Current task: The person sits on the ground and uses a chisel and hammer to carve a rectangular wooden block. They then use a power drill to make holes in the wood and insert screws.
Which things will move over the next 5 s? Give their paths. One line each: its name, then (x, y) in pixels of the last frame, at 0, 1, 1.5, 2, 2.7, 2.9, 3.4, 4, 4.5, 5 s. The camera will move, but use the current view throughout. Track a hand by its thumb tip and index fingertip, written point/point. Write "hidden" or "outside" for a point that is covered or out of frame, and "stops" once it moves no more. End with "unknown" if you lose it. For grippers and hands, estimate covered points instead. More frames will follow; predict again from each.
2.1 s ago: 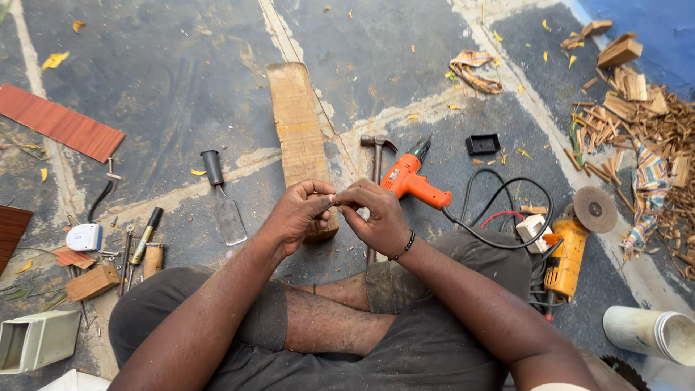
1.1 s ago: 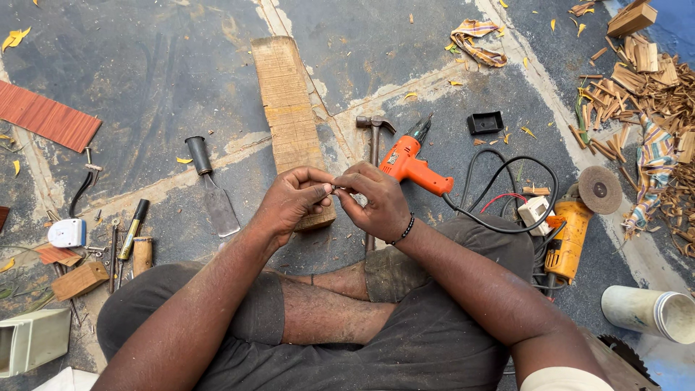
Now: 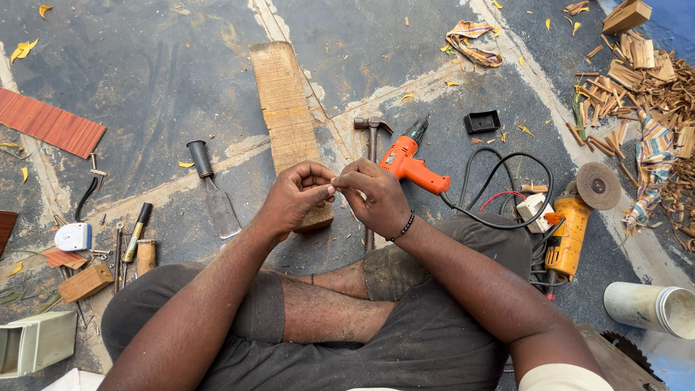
small metal screw: (331, 185) (327, 182) (318, 175) (326, 184) (328, 185) (326, 184) (332, 189) (336, 196) (328, 191) (335, 202)
left hand: (331, 188)/(331, 180) (333, 188)/(330, 172) (321, 180)/(317, 164) (330, 189)/(327, 167) (330, 189)/(332, 180) (329, 189)/(330, 177) (336, 193)/(329, 186) (332, 195)/(335, 187) (328, 187)/(326, 182) (332, 205)/(333, 201)
right hand: (338, 188)/(336, 184) (341, 185)/(344, 184) (352, 175)/(347, 174) (342, 182)/(341, 186) (343, 177)/(343, 186) (339, 179)/(343, 186) (337, 178)/(344, 183) (339, 180)/(342, 185) (379, 161)/(390, 152) (410, 186)/(425, 159)

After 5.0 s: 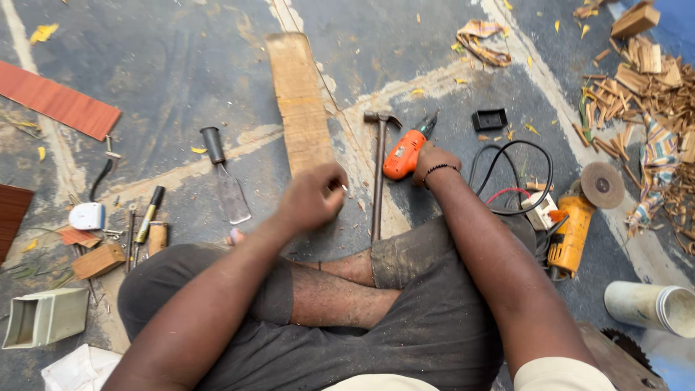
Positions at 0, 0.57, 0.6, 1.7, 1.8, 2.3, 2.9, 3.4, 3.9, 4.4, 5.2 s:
orange power drill: (406, 153) (383, 156) (378, 162) (336, 318) (337, 316) (340, 320) (343, 319) (339, 291) (323, 256) stops
small metal screw: (344, 188) hidden hidden (309, 203) (309, 206) (308, 206) (307, 207) (308, 204) (305, 203) stops
left hand: (341, 190)/(342, 186) (337, 167)/(337, 164) (335, 163)/(337, 160) (308, 197)/(308, 195) (305, 196)/(306, 194) (304, 197)/(306, 195) (306, 203)/(312, 204) (308, 202)/(316, 206) (297, 200)/(313, 203) stops
right hand: (416, 177)/(432, 150) (409, 169)/(419, 146) (406, 175)/(414, 149) (376, 304)/(359, 266) (375, 304)/(357, 265) (378, 307)/(361, 266) (372, 306)/(359, 266) (365, 304)/(355, 260) (336, 306)/(335, 266) (330, 307)/(332, 276) (332, 309)/(334, 274)

